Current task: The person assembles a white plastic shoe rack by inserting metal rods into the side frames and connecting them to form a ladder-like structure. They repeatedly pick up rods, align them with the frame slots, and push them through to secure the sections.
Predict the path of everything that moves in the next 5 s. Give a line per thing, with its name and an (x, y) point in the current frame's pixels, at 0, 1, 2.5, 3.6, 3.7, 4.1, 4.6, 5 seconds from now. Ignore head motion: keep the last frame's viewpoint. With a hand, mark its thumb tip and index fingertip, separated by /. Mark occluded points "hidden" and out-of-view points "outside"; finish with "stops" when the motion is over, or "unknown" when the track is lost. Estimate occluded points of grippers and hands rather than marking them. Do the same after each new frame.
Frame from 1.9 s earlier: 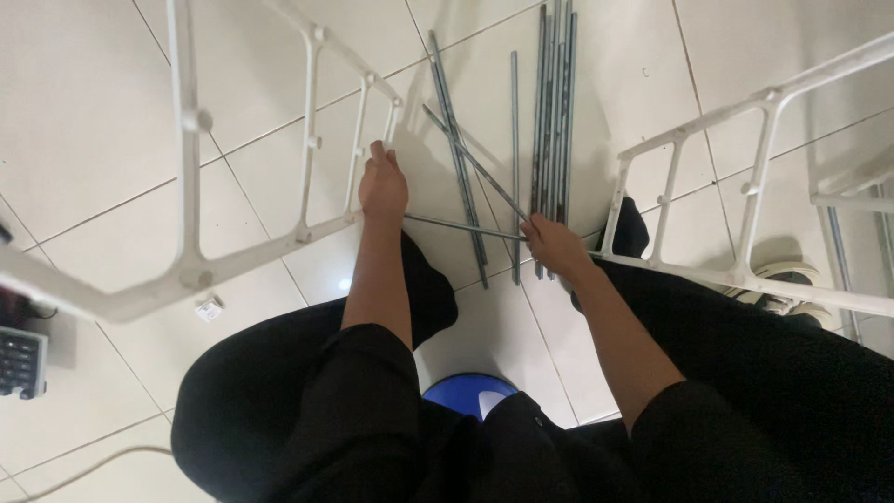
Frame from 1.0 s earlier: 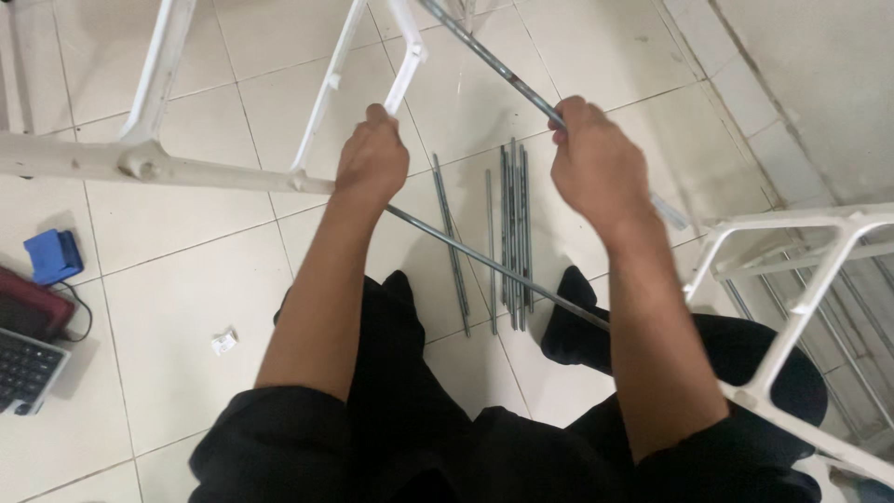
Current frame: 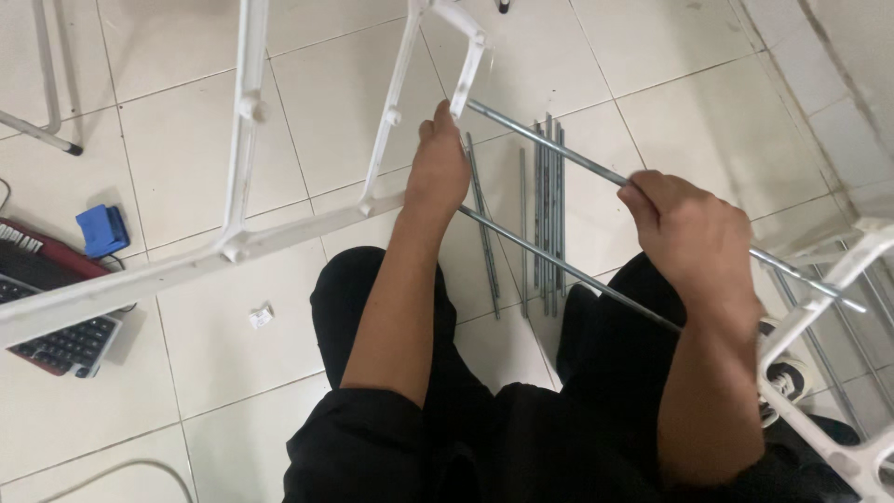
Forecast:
white plastic side frame: (249, 108) (299, 119) (287, 136) (291, 138) (293, 166) (295, 181) (279, 159) (319, 148)
white plastic side frame: (796, 412) (782, 413) (797, 426) (803, 419) (803, 420) (804, 428) (810, 428) (818, 341)
gray metal rod: (657, 200) (654, 239) (655, 232) (667, 218) (679, 216) (681, 215) (653, 226) (656, 224)
gray metal rod: (594, 282) (576, 282) (580, 274) (594, 279) (594, 278) (593, 279) (583, 277) (607, 299)
left hand: (458, 143)/(444, 102) (464, 155)/(450, 104) (468, 156)/(457, 100) (488, 140)/(471, 116) (485, 137)/(471, 117) (489, 138)/(474, 124) (492, 163)/(459, 121) (496, 175)/(459, 130)
right hand: (625, 191)/(634, 187) (515, 168)/(516, 146) (540, 166)/(523, 133) (530, 161)/(530, 145) (532, 160)/(532, 144) (534, 158)/(531, 142) (514, 162)/(530, 167) (517, 158)/(513, 184)

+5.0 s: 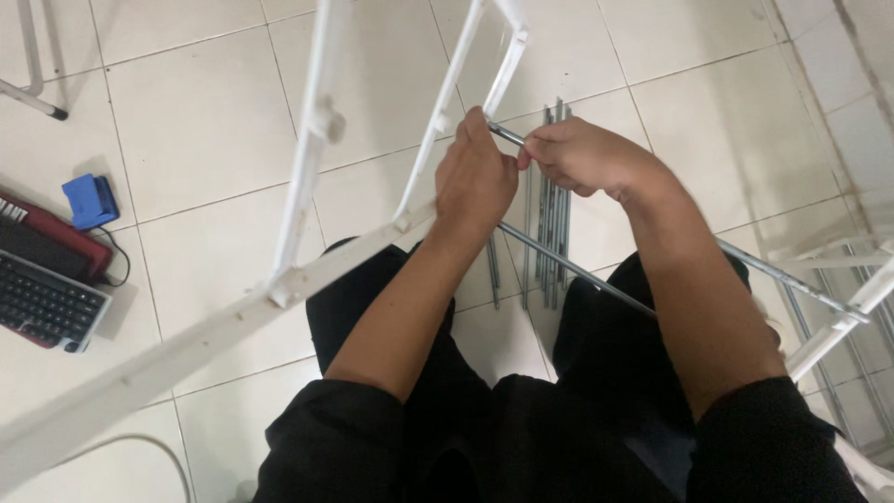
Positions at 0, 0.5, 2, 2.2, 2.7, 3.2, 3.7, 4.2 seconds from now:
white plastic side frame: (321, 123) (300, 141) (259, 214) (291, 133) (180, 177) (197, 185) (171, 151) (159, 190)
white plastic side frame: (824, 342) (813, 359) (812, 335) (817, 326) (800, 409) (841, 404) (868, 406) (863, 398)
gray metal rod: (670, 217) (675, 224) (667, 213) (668, 218) (656, 183) (642, 164) (632, 174) (637, 153)
gray metal rod: (615, 292) (590, 283) (601, 276) (608, 288) (578, 266) (585, 253) (586, 257) (581, 251)
left hand: (506, 160)/(470, 110) (498, 138)/(485, 119) (479, 98)/(479, 121) (483, 105)/(479, 128) (438, 74)/(447, 107) (438, 80)/(445, 107) (439, 84)/(444, 113) (462, 88)/(432, 104)
right hand: (529, 141)/(523, 169) (553, 165)/(571, 163) (559, 165)/(585, 184) (556, 161)/(573, 198) (570, 159)/(596, 154) (574, 152)/(618, 171) (581, 140)/(614, 200) (575, 146)/(605, 150)

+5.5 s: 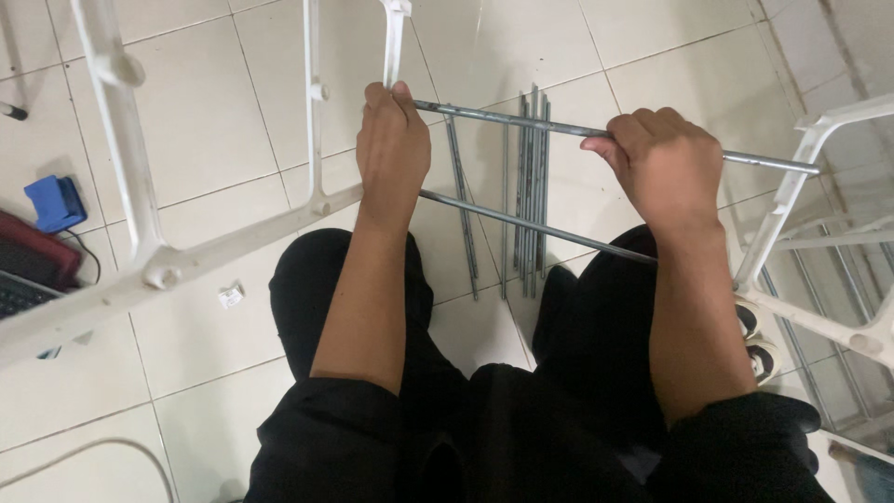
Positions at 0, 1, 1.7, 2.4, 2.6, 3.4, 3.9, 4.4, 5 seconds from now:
white plastic side frame: (115, 68) (75, 63) (144, 105) (156, 34) (153, 52) (128, 166) (96, 154) (107, 235) (136, 195)
white plastic side frame: (859, 340) (872, 319) (865, 277) (875, 283) (881, 280) (889, 290) (889, 280) (890, 177) (784, 132)
gray metal rod: (609, 136) (609, 129) (593, 136) (596, 138) (601, 141) (603, 118) (602, 75) (576, 101) (506, 139)
gray metal rod: (559, 233) (564, 225) (566, 207) (573, 213) (575, 209) (578, 206) (572, 200) (559, 198) (532, 220)
left hand: (400, 84)/(396, 102) (390, 75)/(393, 104) (439, 82)/(392, 93) (433, 82)/(393, 87) (408, 80)/(405, 91) (395, 70)/(406, 88) (390, 70)/(394, 93) (373, 87)/(375, 106) (488, 173)/(443, 126)
right hand: (581, 145)/(624, 148) (605, 149)/(662, 146) (614, 140)/(659, 180) (619, 146)/(661, 177) (622, 149)/(660, 182) (653, 133)/(704, 163) (739, 115)/(828, 87) (769, 126)/(765, 101) (693, 90)/(670, 107)

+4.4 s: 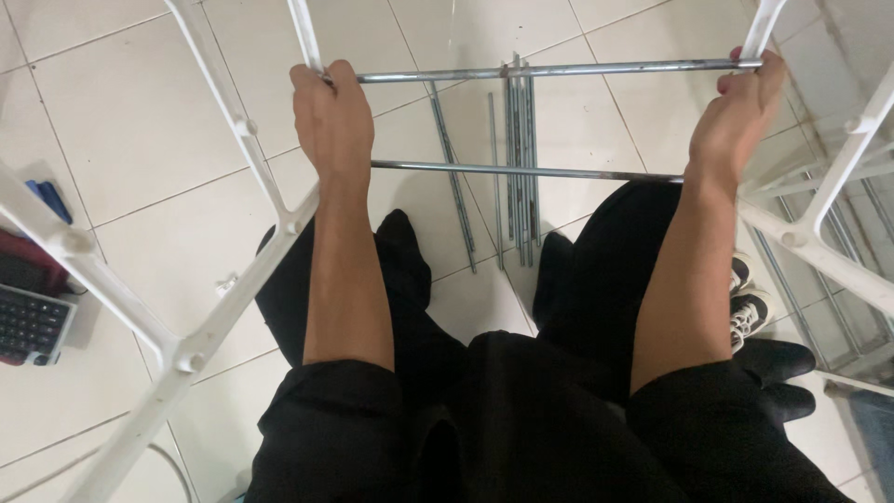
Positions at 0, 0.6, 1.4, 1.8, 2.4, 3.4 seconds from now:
white plastic side frame: (70, 243) (98, 200) (156, 395) (191, 417) (192, 412) (150, 321)
white plastic side frame: (863, 126) (758, 87) (861, 287) (872, 217) (820, 197) (849, 225)
gray metal rod: (548, 70) (481, 114) (466, 151) (453, 158) (442, 164) (467, 157)
gray metal rod: (538, 172) (514, 196) (527, 197) (523, 185) (528, 175) (475, 225)
left hand: (337, 69)/(341, 89) (464, 151)/(414, 105) (562, 97)/(546, 96) (546, 106)/(533, 105) (532, 115)/(520, 117) (341, 211)/(282, 204)
right hand: (744, 82)/(739, 57) (666, 50)/(644, 70) (630, 75)/(621, 96) (603, 59)/(586, 85) (566, 75)/(575, 79) (564, 77)/(588, 90)

